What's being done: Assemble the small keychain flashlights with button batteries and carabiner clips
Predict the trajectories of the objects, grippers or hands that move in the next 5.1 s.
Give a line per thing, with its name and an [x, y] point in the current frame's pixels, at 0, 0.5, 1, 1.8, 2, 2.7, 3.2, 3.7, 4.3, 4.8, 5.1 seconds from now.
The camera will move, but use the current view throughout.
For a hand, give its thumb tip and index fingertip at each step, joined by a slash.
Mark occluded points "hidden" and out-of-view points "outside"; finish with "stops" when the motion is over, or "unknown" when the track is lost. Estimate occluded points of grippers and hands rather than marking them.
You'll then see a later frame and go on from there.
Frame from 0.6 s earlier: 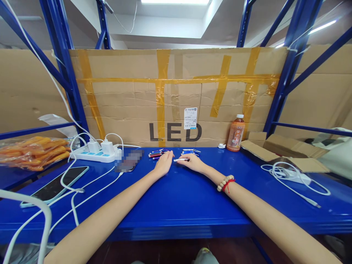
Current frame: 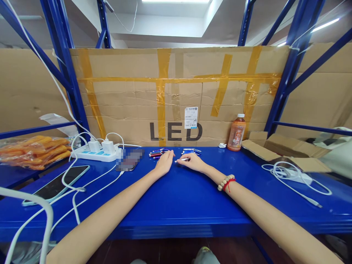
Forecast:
left hand: [176, 152]/[175, 156] [176, 152]/[175, 156] [176, 154]/[174, 156] [166, 159]/[163, 155] [164, 159]/[161, 156] [177, 162]/[176, 159] [177, 157]/[176, 158] [174, 150]/[176, 154] [178, 158]/[178, 158] [175, 154]/[174, 154] [176, 155]/[175, 155]
right hand: [177, 161]/[178, 164] [177, 160]/[177, 163] [181, 156]/[181, 161] [193, 154]/[187, 156] [188, 155]/[183, 156] [178, 162]/[177, 160] [179, 160]/[177, 159] [180, 153]/[177, 155] [178, 157]/[179, 162] [178, 159]/[179, 162] [178, 158]/[182, 164]

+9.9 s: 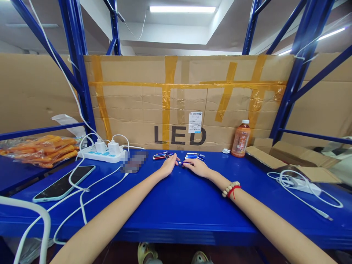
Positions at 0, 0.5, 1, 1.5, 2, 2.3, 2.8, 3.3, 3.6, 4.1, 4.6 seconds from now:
red keychain flashlight: [159, 158] [159, 158] [159, 158] [159, 158] [159, 158] [164, 159] [172, 160] [181, 162] [181, 163] [181, 163] [187, 163]
left hand: [180, 157]/[180, 160] [180, 157]/[180, 160] [180, 157]/[180, 160] [181, 158]/[180, 160] [176, 162]/[174, 158] [167, 160]/[164, 156] [166, 161]/[164, 156] [180, 165]/[181, 163] [179, 164]/[177, 162] [177, 157]/[175, 158] [184, 162]/[180, 167]
right hand: [183, 163]/[182, 168] [181, 165]/[183, 169] [182, 164]/[182, 169] [185, 162]/[182, 166] [193, 161]/[189, 161] [194, 161]/[190, 160] [192, 160]/[188, 159] [185, 162]/[182, 161] [185, 164]/[181, 161] [187, 163]/[186, 159] [192, 161]/[185, 159]

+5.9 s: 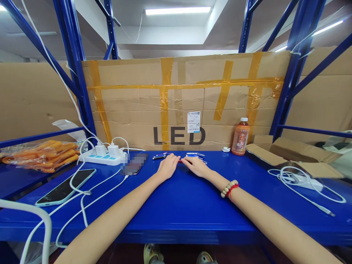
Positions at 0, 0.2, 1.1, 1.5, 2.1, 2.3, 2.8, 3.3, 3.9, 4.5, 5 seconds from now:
left hand: [178, 157]/[179, 164] [178, 156]/[176, 163] [174, 155]/[171, 159] [173, 155]/[170, 159] [175, 156]/[173, 157] [174, 155]/[172, 157] [176, 155]/[174, 159] [180, 159]/[178, 162] stops
right hand: [181, 159]/[183, 166] [182, 165]/[182, 165] [183, 167]/[180, 159] [186, 163]/[181, 160] [184, 159]/[184, 163] [186, 156]/[186, 159] [181, 161]/[181, 152] [179, 162]/[180, 168] [181, 165]/[178, 165] [181, 164]/[180, 167] [181, 165]/[180, 168]

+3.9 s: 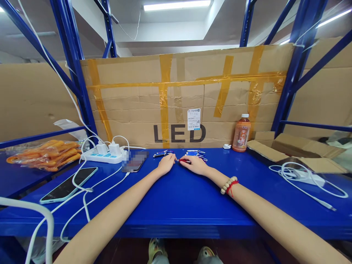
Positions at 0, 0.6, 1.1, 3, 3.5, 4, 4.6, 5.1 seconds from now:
red keychain flashlight: [184, 161] [187, 160] [187, 160] [186, 162] [186, 162] [187, 162] [189, 160] [192, 157]
right hand: [181, 162]/[178, 162] [181, 161]/[180, 164] [181, 162]/[180, 165] [181, 162]/[180, 166] [180, 162]/[181, 166] [181, 164]/[179, 165] [184, 161]/[183, 162] [190, 159]/[187, 158]

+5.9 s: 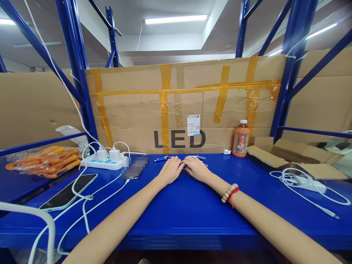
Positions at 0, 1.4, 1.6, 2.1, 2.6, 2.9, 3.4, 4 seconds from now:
right hand: [184, 167]/[181, 166] [182, 170]/[183, 171] [181, 170]/[185, 174] [182, 167]/[184, 173] [180, 167]/[183, 172] [183, 161]/[185, 168] [182, 164]/[181, 168] [182, 165]/[180, 167]

